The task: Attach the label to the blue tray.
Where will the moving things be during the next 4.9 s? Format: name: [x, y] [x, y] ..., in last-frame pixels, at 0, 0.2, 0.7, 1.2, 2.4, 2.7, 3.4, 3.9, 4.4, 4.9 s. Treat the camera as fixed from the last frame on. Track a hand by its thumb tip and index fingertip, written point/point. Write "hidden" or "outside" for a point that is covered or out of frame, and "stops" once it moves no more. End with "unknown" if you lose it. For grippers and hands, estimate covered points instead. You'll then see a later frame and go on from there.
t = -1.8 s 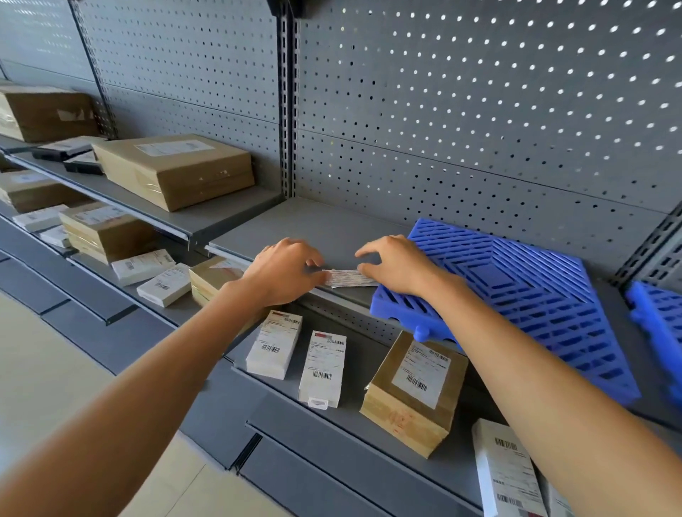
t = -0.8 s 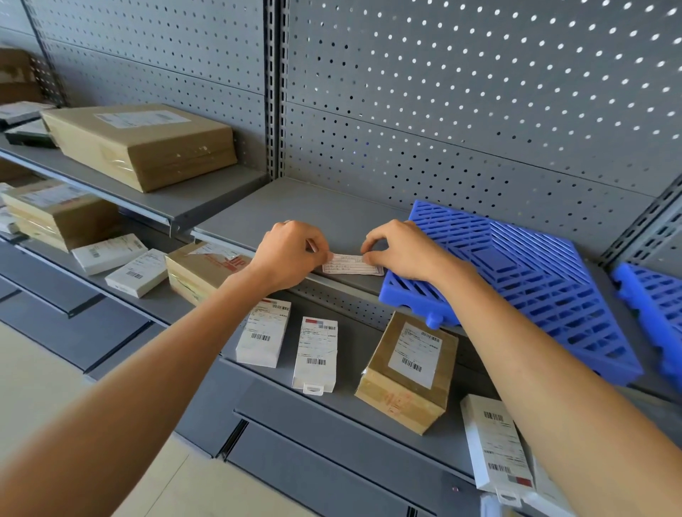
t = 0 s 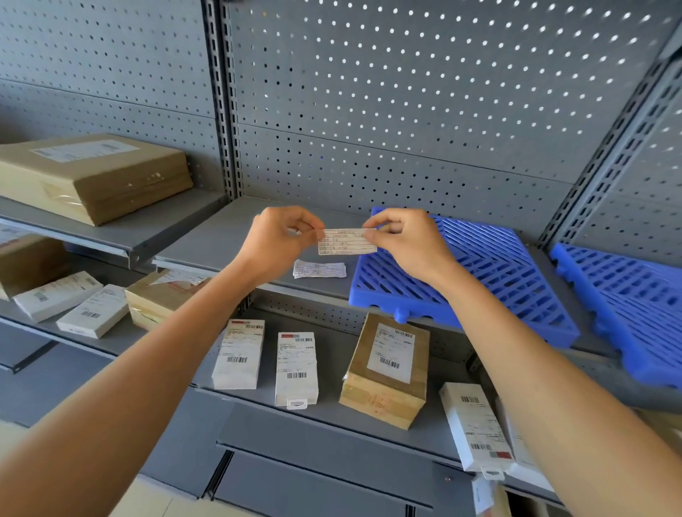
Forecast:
white paper label: [346, 242] [384, 248] [458, 283] [457, 295] [467, 296] stops
white paper label: [320, 270] [320, 270] [320, 270] [320, 270] [320, 270] [320, 270] [308, 268] [309, 266] [311, 266] [308, 240]
left hand: [321, 231]/[321, 232] [356, 234]/[358, 235] [427, 270]/[432, 270] [428, 282]/[434, 280] [348, 244]/[355, 248] [301, 256]/[304, 256] [300, 263]/[300, 256] [299, 264]/[301, 255] [299, 259]/[301, 256] [284, 234]/[288, 235]
right hand: [366, 231]/[364, 230] [409, 237]/[406, 239] [483, 276]/[480, 275] [482, 291]/[479, 286] [402, 257]/[394, 254] [332, 251]/[333, 253] [317, 267]/[324, 261] [316, 266]/[317, 262] [315, 257]/[314, 257] [328, 232]/[324, 231]

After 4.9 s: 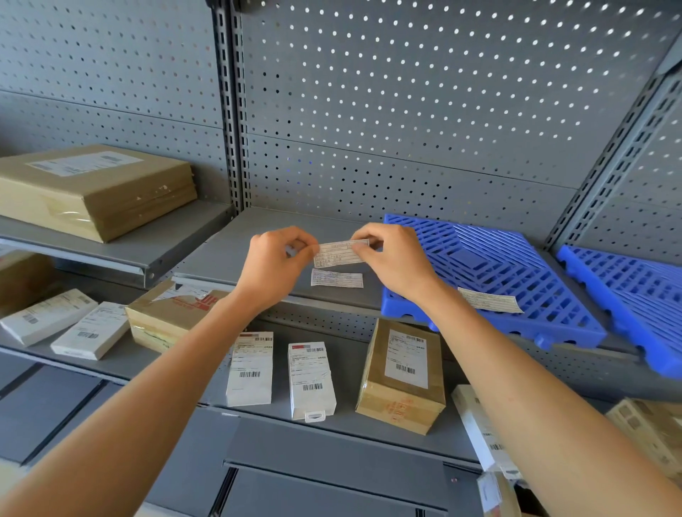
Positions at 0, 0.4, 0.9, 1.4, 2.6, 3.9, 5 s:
white paper label: [341, 253] [394, 253] [606, 308] outside outside outside outside
left hand: [311, 246]/[315, 247] [361, 238]/[366, 241] [550, 289]/[555, 291] outside outside [589, 310]/[581, 312] [323, 275]/[318, 259]
right hand: [355, 243]/[350, 242] [420, 245]/[414, 249] [626, 298]/[616, 295] outside outside [628, 317]/[607, 304] [339, 280]/[345, 274]

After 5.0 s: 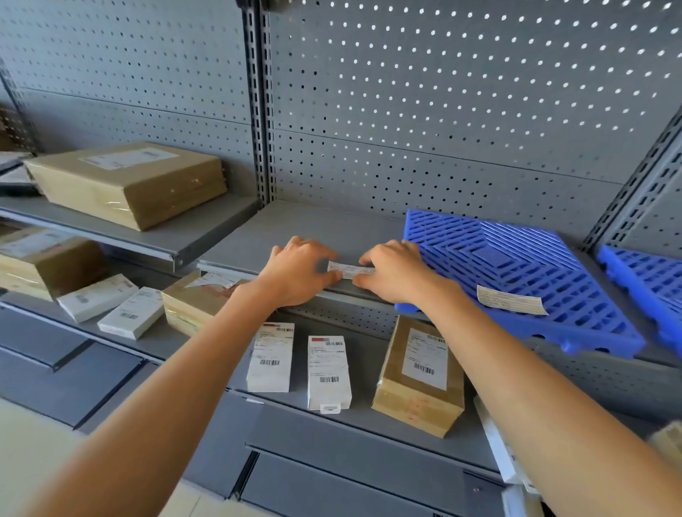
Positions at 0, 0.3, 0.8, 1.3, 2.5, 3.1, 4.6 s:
white paper label: [350, 271] [349, 269] [349, 271] [347, 258] outside outside outside
left hand: [339, 268]/[336, 251] [332, 267]/[333, 253] [330, 269]/[332, 250] [328, 248]/[332, 247] outside outside outside
right hand: [355, 272]/[362, 267] [353, 270]/[357, 267] [351, 270]/[357, 261] [362, 253]/[355, 251] outside outside outside

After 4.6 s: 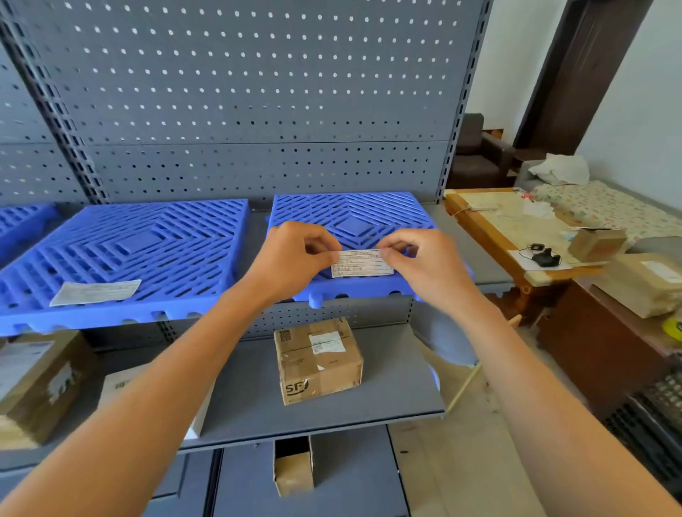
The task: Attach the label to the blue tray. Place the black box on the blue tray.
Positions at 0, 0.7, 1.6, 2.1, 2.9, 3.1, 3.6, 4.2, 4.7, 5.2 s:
white paper label: [361, 263] [362, 267] [385, 257] [385, 257] hidden hidden hidden hidden hidden hidden
left hand: [333, 255]/[337, 254] [338, 261]/[342, 262] [251, 269]/[254, 263] outside unknown
right hand: [384, 249]/[377, 248] [390, 255]/[382, 256] [297, 261]/[289, 243] outside unknown

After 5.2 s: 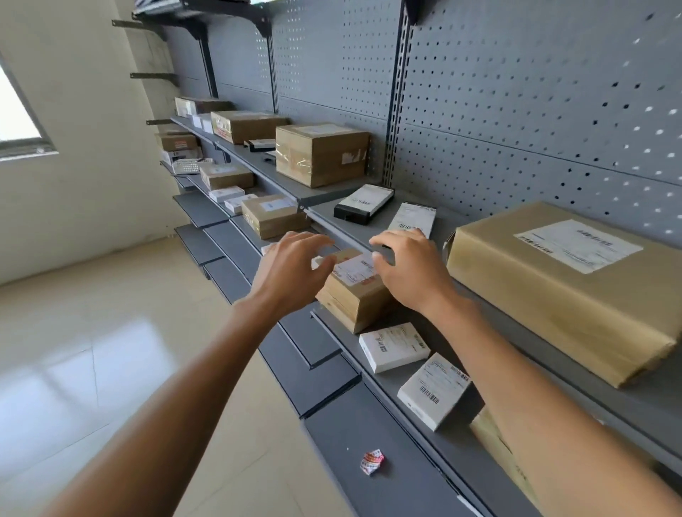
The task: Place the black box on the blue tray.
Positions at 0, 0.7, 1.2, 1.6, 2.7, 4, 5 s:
slim black box with white label: [363, 203] [363, 203] [365, 198] [357, 200] [586, 236] hidden outside
black box with green mark: [411, 223] [411, 223] [402, 215] [390, 211] outside hidden hidden
left hand: [334, 253]/[333, 240] [371, 208]/[370, 192] [360, 216]/[365, 203] [335, 218]/[349, 205] [500, 282]/[525, 267] unknown
right hand: [377, 250]/[373, 237] [380, 229]/[396, 224] [383, 234]/[397, 227] [376, 232]/[391, 220] [635, 381]/outside unknown

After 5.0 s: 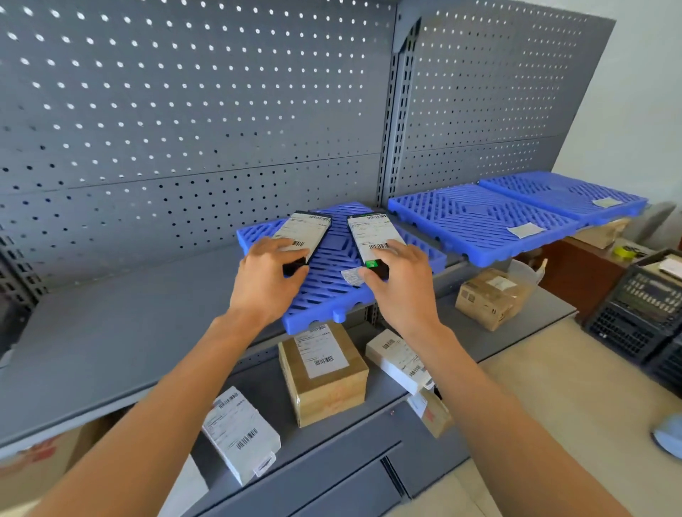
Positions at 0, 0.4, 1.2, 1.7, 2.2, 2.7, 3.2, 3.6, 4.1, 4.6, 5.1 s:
black box with green mark: [376, 240] [387, 236] [391, 256] hidden hidden hidden hidden hidden hidden hidden hidden
left hand: [301, 268]/[303, 250] [313, 266]/[307, 249] [105, 395]/[87, 364] unknown
right hand: [363, 269]/[374, 250] [361, 261]/[365, 238] [180, 352]/[165, 315] unknown

